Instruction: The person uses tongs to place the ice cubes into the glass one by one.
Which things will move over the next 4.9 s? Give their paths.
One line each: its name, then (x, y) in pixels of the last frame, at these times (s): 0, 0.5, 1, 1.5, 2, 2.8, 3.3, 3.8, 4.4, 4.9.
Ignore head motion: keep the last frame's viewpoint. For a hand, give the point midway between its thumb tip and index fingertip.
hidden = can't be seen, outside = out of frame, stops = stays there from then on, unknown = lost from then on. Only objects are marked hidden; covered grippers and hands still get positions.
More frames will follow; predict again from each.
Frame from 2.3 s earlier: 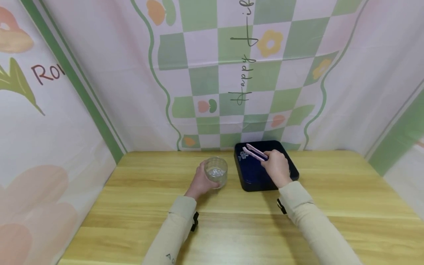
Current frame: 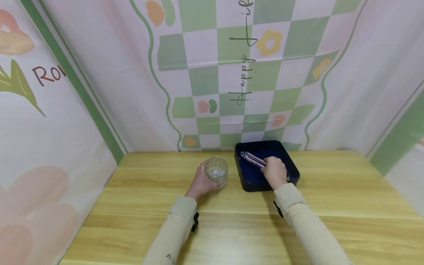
pink and navy tongs: (257, 160) (260, 160) (260, 161) (258, 166) (256, 166) (257, 166) (263, 162) (259, 156) (239, 164) (235, 167)
clear ice cube: (241, 160) (241, 160) (241, 160) (241, 160) (242, 164) (243, 164) (248, 158) (243, 152) (221, 161) (218, 164)
right hand: (272, 164) (273, 164) (274, 165) (274, 167) (270, 167) (273, 168) (279, 165) (277, 160) (255, 166) (251, 170)

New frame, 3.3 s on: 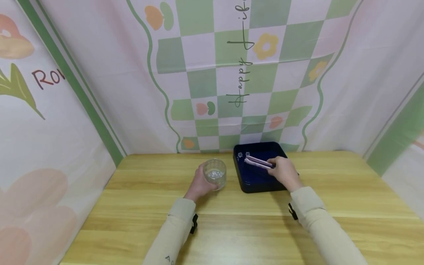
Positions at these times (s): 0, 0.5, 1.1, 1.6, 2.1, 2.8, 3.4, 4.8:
pink and navy tongs: (261, 163) (257, 158) (237, 165) (234, 168) (234, 168) (241, 155) (260, 153) (255, 159)
clear ice cube: (246, 159) (241, 153) (219, 162) (216, 166) (217, 168) hidden hidden hidden
right hand: (277, 166) (275, 161) (253, 167) (249, 171) (249, 170) (257, 158) (273, 157) (269, 165)

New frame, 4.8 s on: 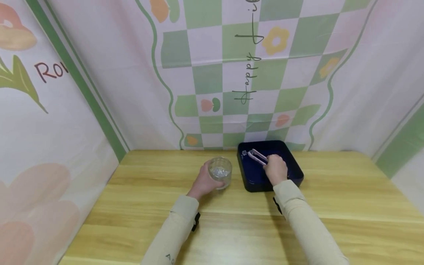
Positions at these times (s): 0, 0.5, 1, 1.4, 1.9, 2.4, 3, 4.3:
pink and navy tongs: (260, 158) (259, 158) (261, 158) (266, 156) (266, 153) (254, 155) (242, 166) (238, 169)
clear ice cube: (251, 152) (249, 153) (251, 153) (255, 150) (253, 147) (238, 148) (224, 160) (221, 166)
right hand: (274, 164) (273, 162) (275, 162) (280, 160) (282, 158) (271, 160) (257, 170) (254, 174)

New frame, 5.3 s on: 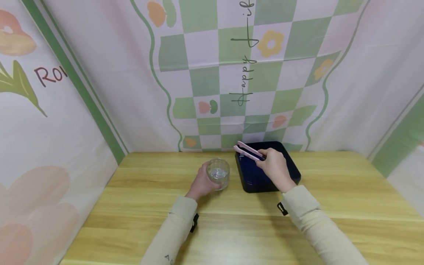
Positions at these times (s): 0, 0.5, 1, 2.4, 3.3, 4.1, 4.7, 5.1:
pink and navy tongs: (251, 152) (258, 153) (256, 159) (253, 159) (254, 161) (256, 160) (262, 156) (262, 153)
clear ice cube: (240, 158) (240, 158) (240, 158) (240, 158) (241, 159) (243, 157) (247, 151) (246, 148)
right hand: (267, 156) (272, 157) (271, 162) (268, 159) (268, 162) (273, 162) (279, 160) (279, 157)

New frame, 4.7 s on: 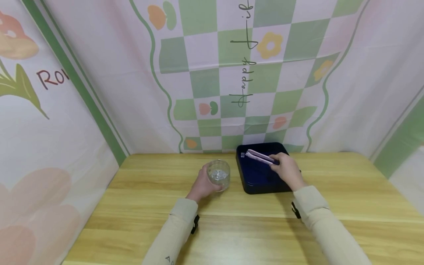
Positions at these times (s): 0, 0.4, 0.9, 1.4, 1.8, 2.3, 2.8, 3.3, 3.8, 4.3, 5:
pink and navy tongs: (262, 158) (262, 154) (249, 160) (239, 168) (236, 170) (236, 170) (240, 163) (255, 153) (258, 155) (255, 158) (252, 158)
clear ice cube: (247, 152) (246, 149) (231, 155) (220, 165) (218, 168) hidden hidden hidden hidden hidden hidden
right hand: (279, 161) (280, 158) (266, 163) (254, 170) (252, 172) (252, 172) (256, 165) (271, 158) (273, 159) (270, 161) (267, 161)

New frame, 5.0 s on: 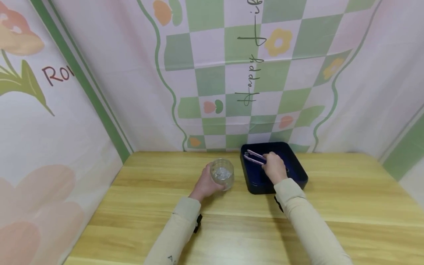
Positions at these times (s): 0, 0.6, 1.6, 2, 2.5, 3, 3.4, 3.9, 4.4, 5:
pink and navy tongs: (257, 158) (256, 159) (266, 156) (266, 152) (259, 150) (240, 160) (237, 167) stops
clear ice cube: (246, 154) (246, 155) (254, 150) (254, 146) (244, 143) (224, 154) (220, 162) (220, 167) (219, 169) hidden
right hand: (273, 161) (269, 162) (280, 159) (282, 156) (276, 155) (257, 163) (253, 171) stops

